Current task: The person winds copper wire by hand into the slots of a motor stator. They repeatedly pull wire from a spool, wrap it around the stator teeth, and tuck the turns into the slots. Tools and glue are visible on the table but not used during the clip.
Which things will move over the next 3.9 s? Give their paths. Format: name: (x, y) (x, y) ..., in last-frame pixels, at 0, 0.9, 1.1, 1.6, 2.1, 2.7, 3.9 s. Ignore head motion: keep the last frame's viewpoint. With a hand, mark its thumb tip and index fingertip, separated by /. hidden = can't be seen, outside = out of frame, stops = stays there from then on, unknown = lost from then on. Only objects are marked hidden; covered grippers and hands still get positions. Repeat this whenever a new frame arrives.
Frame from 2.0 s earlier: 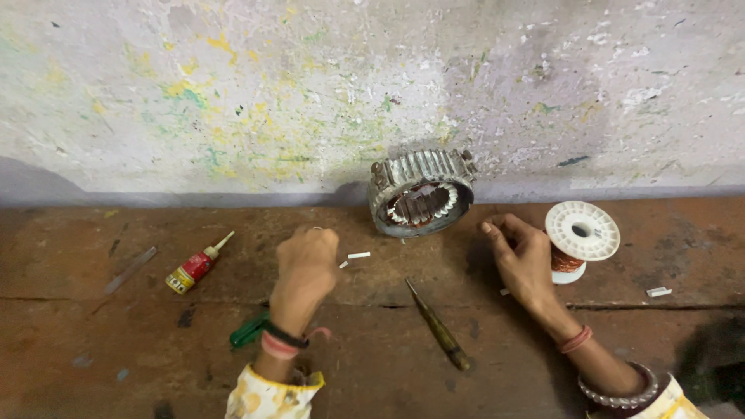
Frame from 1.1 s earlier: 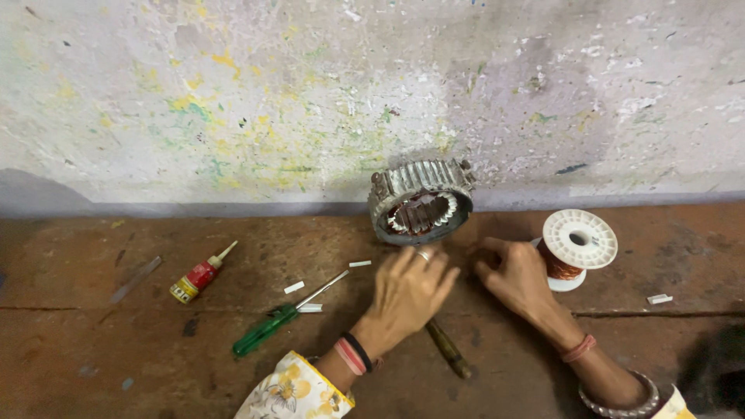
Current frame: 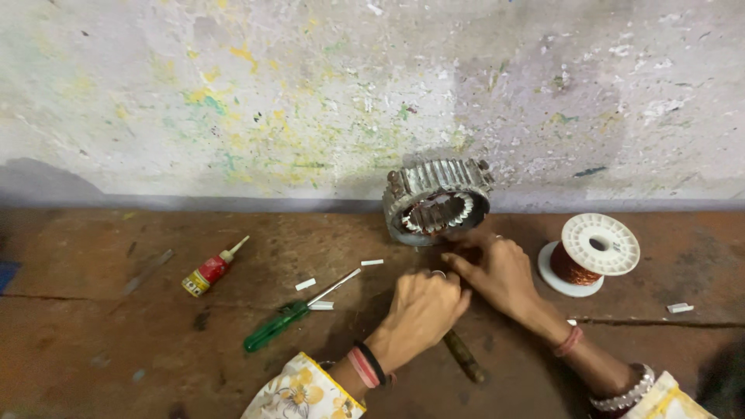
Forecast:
left hand: (465, 293)/(448, 290) (445, 265)/(438, 261) (448, 277)/(441, 272) (444, 279)/(440, 276) (445, 279)/(441, 275) (424, 259)/(420, 255) (427, 255)/(423, 248)
right hand: (454, 260)/(456, 239) (468, 249)/(466, 233) (436, 248)/(441, 226) (436, 240)/(437, 232) (431, 239)/(438, 232) (433, 240)/(443, 234) (439, 250)/(438, 211)

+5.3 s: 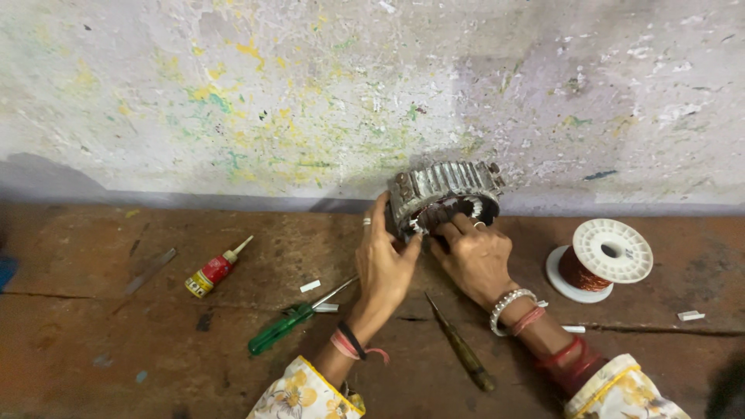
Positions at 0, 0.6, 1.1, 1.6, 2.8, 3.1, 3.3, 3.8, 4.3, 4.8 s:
left hand: (420, 237)/(382, 190) (411, 235)/(390, 191) (412, 237)/(390, 193) (412, 236)/(389, 194) (412, 239)/(387, 195) (411, 243)/(390, 205) (411, 242)/(391, 205) (430, 252)/(424, 250) (443, 272)/(434, 241) (438, 266)/(438, 240)
right hand: (433, 242)/(442, 232) (439, 244)/(445, 237) (440, 248)/(447, 236) (437, 244)/(446, 232) (444, 236)/(445, 227) (437, 246)/(443, 216) (438, 231)/(441, 223) (454, 234)/(458, 226) (448, 244)/(447, 225) (450, 241)/(449, 224)

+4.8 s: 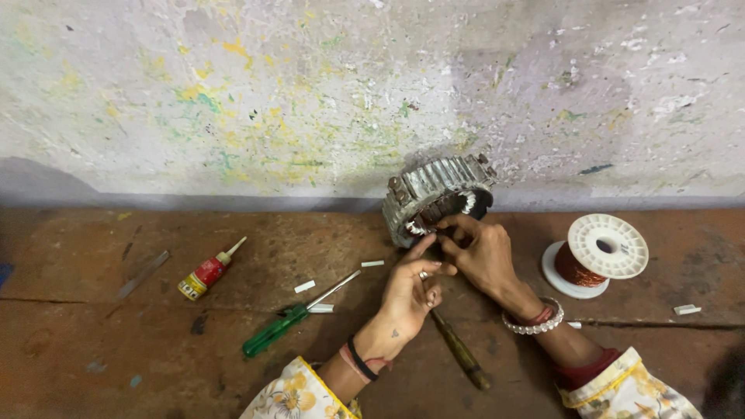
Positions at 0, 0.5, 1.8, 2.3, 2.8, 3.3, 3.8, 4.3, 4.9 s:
right hand: (445, 238)/(443, 221) (443, 239)/(443, 222) (435, 229)/(438, 214) (427, 216)/(433, 211) (451, 208)/(456, 207) (445, 237)/(440, 230) (441, 240)/(441, 230) (433, 238)/(441, 233) (435, 240)/(439, 223)

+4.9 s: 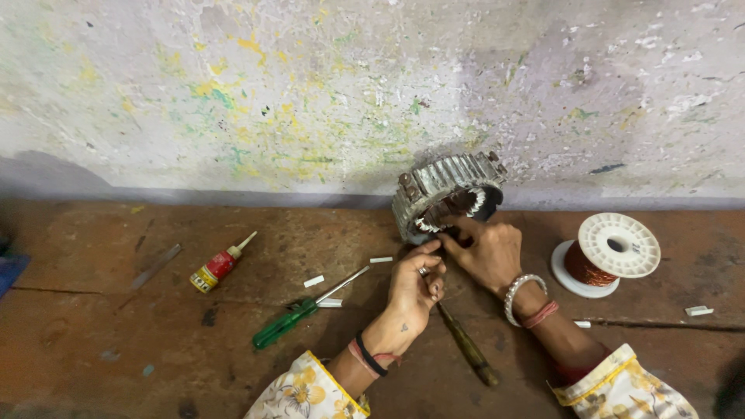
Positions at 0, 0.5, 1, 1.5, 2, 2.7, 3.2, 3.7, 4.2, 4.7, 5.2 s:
left hand: (434, 260)/(437, 245) (435, 261)/(438, 245) (435, 261)/(438, 245) (437, 261)/(439, 245) (436, 261)/(439, 247) (453, 259)/(445, 224) (463, 221)/(453, 203) (460, 236)/(453, 205) (449, 246)/(449, 219) (445, 247)/(454, 225) (453, 245)/(450, 217)
right hand: (443, 237)/(448, 220) (444, 230)/(446, 223) (444, 225)/(451, 220) (444, 223)/(446, 219) (440, 229)/(441, 215) (447, 214)/(455, 210) (464, 236)/(454, 216) (461, 236)/(460, 203) (450, 227)/(437, 212) (451, 230)/(449, 219) (479, 229)/(473, 206)

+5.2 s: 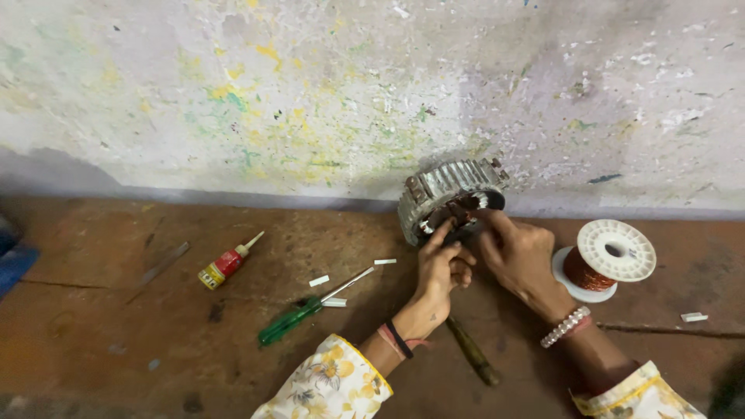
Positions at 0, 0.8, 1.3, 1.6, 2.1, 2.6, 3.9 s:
right hand: (482, 231)/(477, 209) (489, 237)/(482, 211) (469, 255)/(457, 229) (476, 239)/(476, 228) (461, 233)/(469, 224) (455, 229)/(467, 231) (457, 221)/(462, 210)

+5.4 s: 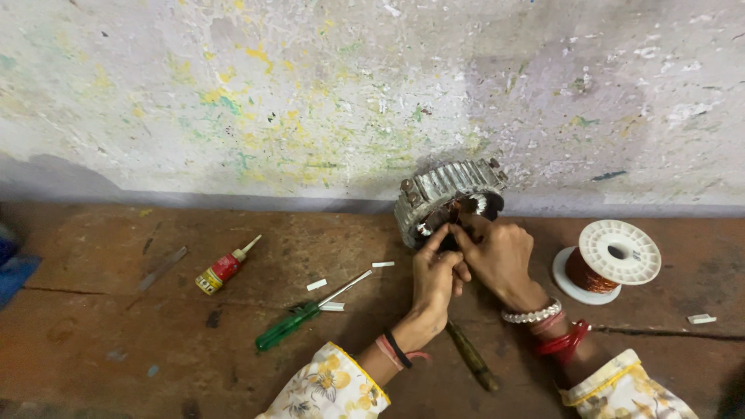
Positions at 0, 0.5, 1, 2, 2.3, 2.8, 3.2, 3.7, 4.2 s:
copper wire coil bundle: (452, 214) (449, 215) (450, 214) hidden hidden hidden (457, 244) (419, 253) (403, 247)
left hand: (456, 257)/(450, 227) (455, 260)/(448, 228) (460, 253)/(442, 217) (463, 253)/(444, 218) (464, 253)/(446, 215) (466, 247)/(448, 218) (460, 244)/(468, 252) (412, 244)/(422, 245) (405, 248)/(412, 248)
right hand: (456, 229)/(462, 214) (455, 229)/(463, 213) (458, 222)/(462, 213) (458, 225)/(464, 211) (458, 231)/(455, 203) (454, 215)/(455, 199) (485, 275)/(478, 258) (503, 264)/(499, 247) (512, 261)/(508, 244)

